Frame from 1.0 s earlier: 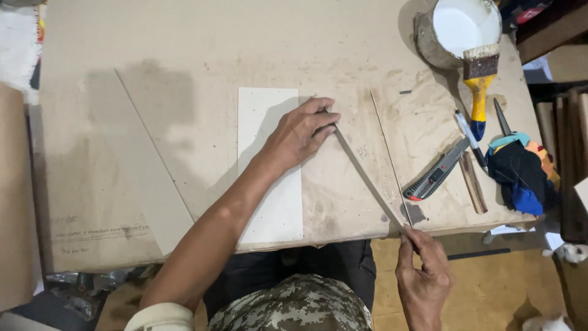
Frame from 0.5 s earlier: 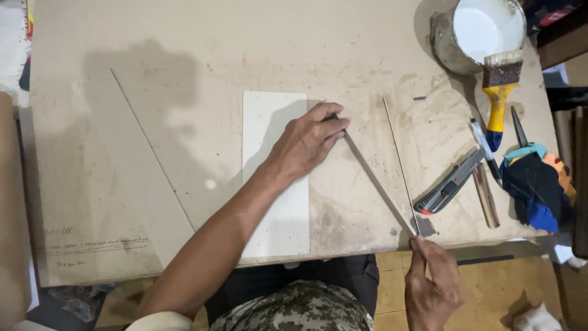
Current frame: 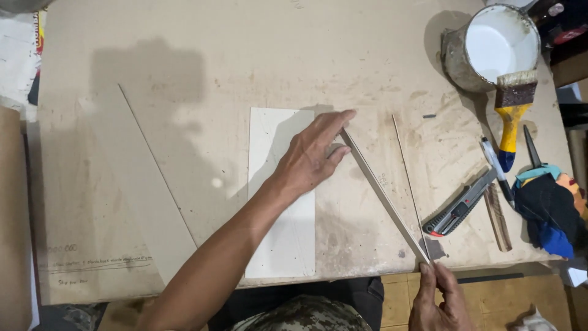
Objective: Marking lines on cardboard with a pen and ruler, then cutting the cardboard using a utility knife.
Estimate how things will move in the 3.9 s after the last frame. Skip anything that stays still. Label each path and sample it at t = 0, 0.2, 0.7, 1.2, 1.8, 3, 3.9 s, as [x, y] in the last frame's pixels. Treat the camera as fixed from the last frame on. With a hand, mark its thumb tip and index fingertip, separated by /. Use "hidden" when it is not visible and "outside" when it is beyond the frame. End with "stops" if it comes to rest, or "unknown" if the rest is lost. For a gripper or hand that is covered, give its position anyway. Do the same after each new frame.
narrow cardboard strip: [382, 195] [382, 198] [382, 198] [381, 196] [385, 195] [354, 181] [350, 229]
left hand: [348, 147]/[353, 114] [350, 147]/[355, 131] [344, 149]/[354, 141] [344, 150]/[353, 143] [341, 144]/[349, 136] [382, 219]/[368, 196] [359, 286]/[368, 244]
right hand: [425, 267]/[436, 264] [426, 265]/[429, 263] [425, 267]/[432, 264] [420, 270]/[428, 263] [423, 267]/[430, 261] [387, 283]/[390, 271] [380, 309]/[376, 289]

